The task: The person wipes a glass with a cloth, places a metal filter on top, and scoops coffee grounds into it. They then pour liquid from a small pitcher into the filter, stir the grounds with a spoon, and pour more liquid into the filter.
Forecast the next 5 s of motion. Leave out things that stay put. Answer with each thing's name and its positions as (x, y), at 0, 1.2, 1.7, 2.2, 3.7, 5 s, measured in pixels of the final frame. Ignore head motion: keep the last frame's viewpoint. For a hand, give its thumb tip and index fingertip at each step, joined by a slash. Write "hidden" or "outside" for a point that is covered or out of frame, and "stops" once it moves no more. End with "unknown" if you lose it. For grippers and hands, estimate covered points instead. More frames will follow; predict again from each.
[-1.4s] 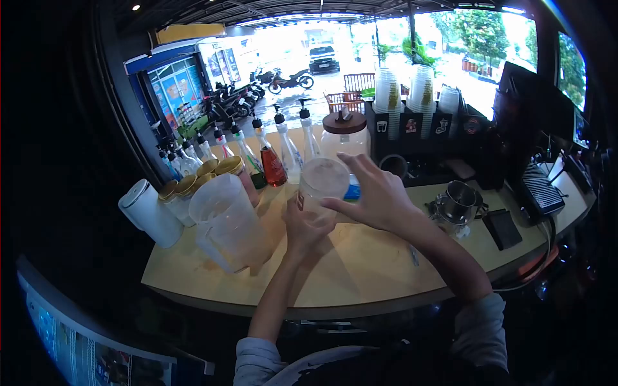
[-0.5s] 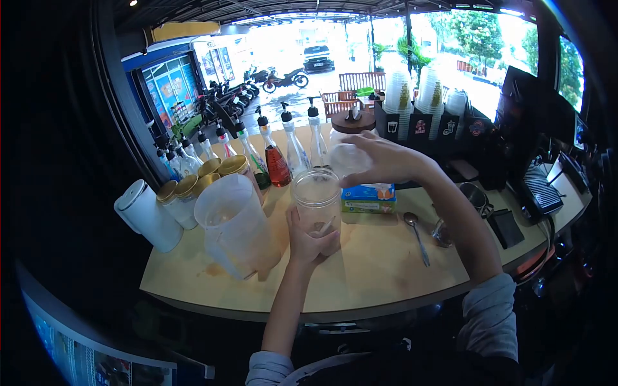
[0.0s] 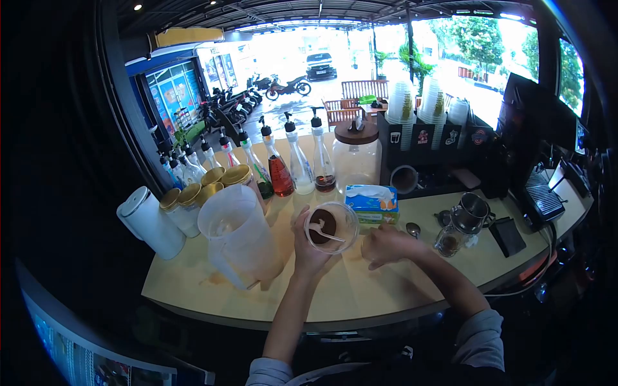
clear plastic jar of coffee grounds: (328, 228) (326, 229) (319, 226) (325, 214) (328, 214) (328, 224)
clear plastic scoop: (324, 233) hidden hidden (335, 221) (338, 203) (491, 190)
left hand: (344, 239)/(309, 208) (346, 240)/(308, 212) (337, 233)/(301, 209) (340, 236)/(300, 207) (345, 239)/(307, 210) (473, 230)/(448, 191)
right hand: (372, 261)/(376, 236) (330, 212)/(298, 211) (333, 236)/(318, 223) (361, 210)/(351, 209) (378, 195)/(369, 195) (511, 192)/(507, 188)

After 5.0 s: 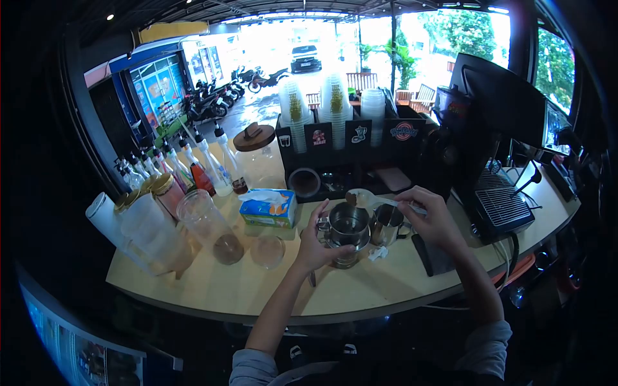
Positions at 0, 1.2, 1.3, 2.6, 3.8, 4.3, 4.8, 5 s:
clear plastic scoop: (372, 200) (371, 201) (372, 199) (273, 214) hidden hidden hidden hidden
metal coffee filter: (348, 225) (349, 222) (349, 222) (332, 226) (332, 226) (348, 226) stops
small steel pitcher: (385, 224) (385, 224) (385, 224) (385, 224) (385, 224) (385, 224) (390, 221) (393, 208)
left hand: (352, 245)/(326, 198) (351, 246)/(330, 204) (350, 246)/(330, 204) (270, 251)/(248, 228) (254, 246)/(245, 237) (350, 248)/(342, 199) (346, 246)/(339, 213) (346, 245)/(339, 214)
right hand: (401, 204)/(398, 198) (401, 209)/(397, 202) (402, 208)/(399, 199) (312, 212)/(309, 206) (226, 203)/(223, 193) (408, 223)/(412, 218) (409, 212)/(407, 219) (415, 193)/(413, 201)

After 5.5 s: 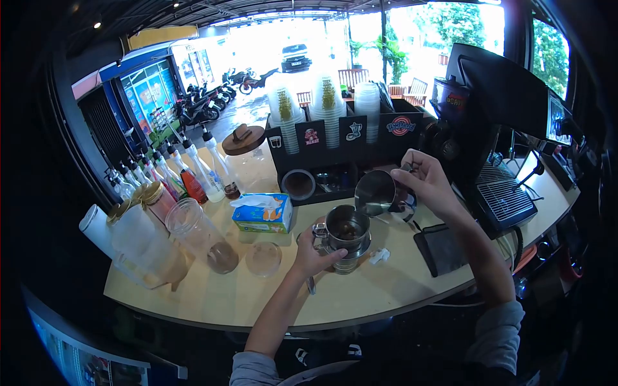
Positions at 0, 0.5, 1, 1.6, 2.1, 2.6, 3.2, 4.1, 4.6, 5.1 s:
small steel pitcher: (381, 193) (376, 192) (373, 193) (371, 195) (373, 195) (370, 189) (374, 186) (366, 186) (375, 195) (400, 194)
left hand: (345, 251)/(334, 217) (344, 250)/(334, 216) (344, 251)/(334, 216) (344, 249)/(334, 215) (344, 250)/(335, 217) (345, 250)/(335, 216) (344, 250)/(335, 218) (345, 251)/(333, 218) (344, 250)/(335, 217) (297, 236)/(292, 233)
right hand: (392, 168)/(405, 174) (380, 169)/(396, 169) (374, 173)/(393, 171) (371, 175)/(389, 173) (375, 174)/(390, 172) (371, 169)/(388, 167) (373, 167)/(391, 165) (366, 168)/(387, 163) (376, 177)/(395, 175) (413, 171)/(423, 177)

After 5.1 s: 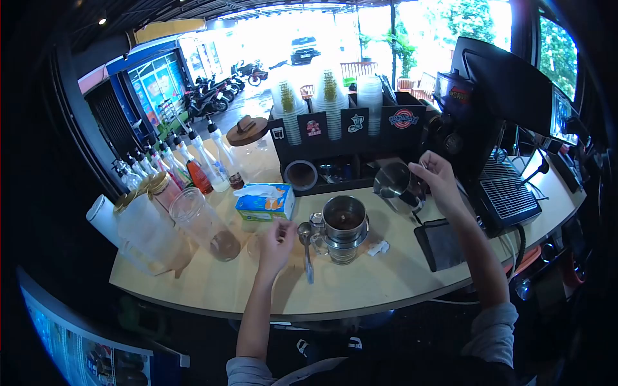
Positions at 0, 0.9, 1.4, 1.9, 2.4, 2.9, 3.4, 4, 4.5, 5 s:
small steel pitcher: (397, 186) (387, 208) stops
long metal spoon: (307, 252) (309, 235) (380, 202) (347, 207) (346, 209) (347, 211) (350, 213) (357, 220) (357, 215) (353, 213)
left hand: (297, 225)/(292, 222) (298, 211)/(295, 218) (323, 219)/(310, 207) (352, 239)/(329, 196) (353, 240)/(326, 193) (353, 240)/(326, 194) stops
right hand: (411, 163)/(421, 170) (378, 240)/(376, 210) (403, 215)/(401, 205) (364, 218)/(363, 207) (353, 231)/(356, 218) (360, 239)/(362, 224) (363, 233)/(365, 220) (361, 241)/(366, 227) (360, 249)/(365, 233) (357, 248)/(366, 232)

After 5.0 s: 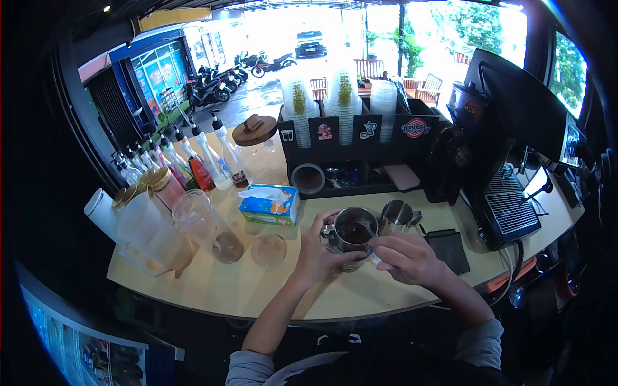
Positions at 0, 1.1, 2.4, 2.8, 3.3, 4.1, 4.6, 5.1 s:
long metal spoon: (369, 232) (369, 234) (382, 218) (383, 212) (381, 204) (373, 218) (377, 210) (376, 200)
left hand: (363, 252)/(339, 209) (353, 255)/(336, 202) (345, 247)/(348, 198) (344, 245)/(348, 199) (346, 246)/(348, 201) (347, 246)/(343, 200) (349, 247)/(343, 200) (346, 248)/(348, 201)
right hand: (370, 266)/(380, 251) (382, 254)/(383, 242) (409, 204)/(393, 208) (401, 190)/(388, 198) (396, 170)/(388, 179) (387, 182)/(379, 191) (403, 171)/(392, 179) (376, 170)/(372, 179)

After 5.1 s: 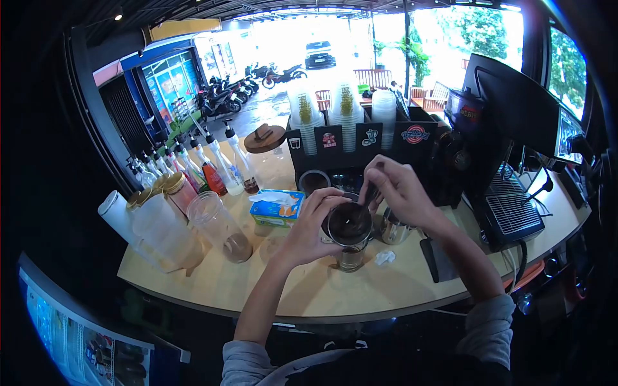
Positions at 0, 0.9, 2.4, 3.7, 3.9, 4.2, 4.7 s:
small steel pitcher: (394, 226) (394, 226) (394, 226) (395, 223) (401, 220) (402, 206) (380, 198)
long metal spoon: (370, 196) (366, 199) (362, 208) (327, 207) (322, 208) (318, 209) (316, 212)
left hand: (346, 244)/(347, 199) (346, 241)/(342, 197) (363, 241)/(336, 209) (334, 206)/(333, 201) (328, 207)/(326, 203) (323, 208)/(320, 205) (321, 210)/(318, 205)
right hand: (369, 169)/(366, 178) (380, 167)/(374, 177) (382, 185)/(376, 189) (412, 219)/(414, 222) (418, 210)/(419, 215) (417, 190)/(424, 194) (385, 181)/(400, 181)

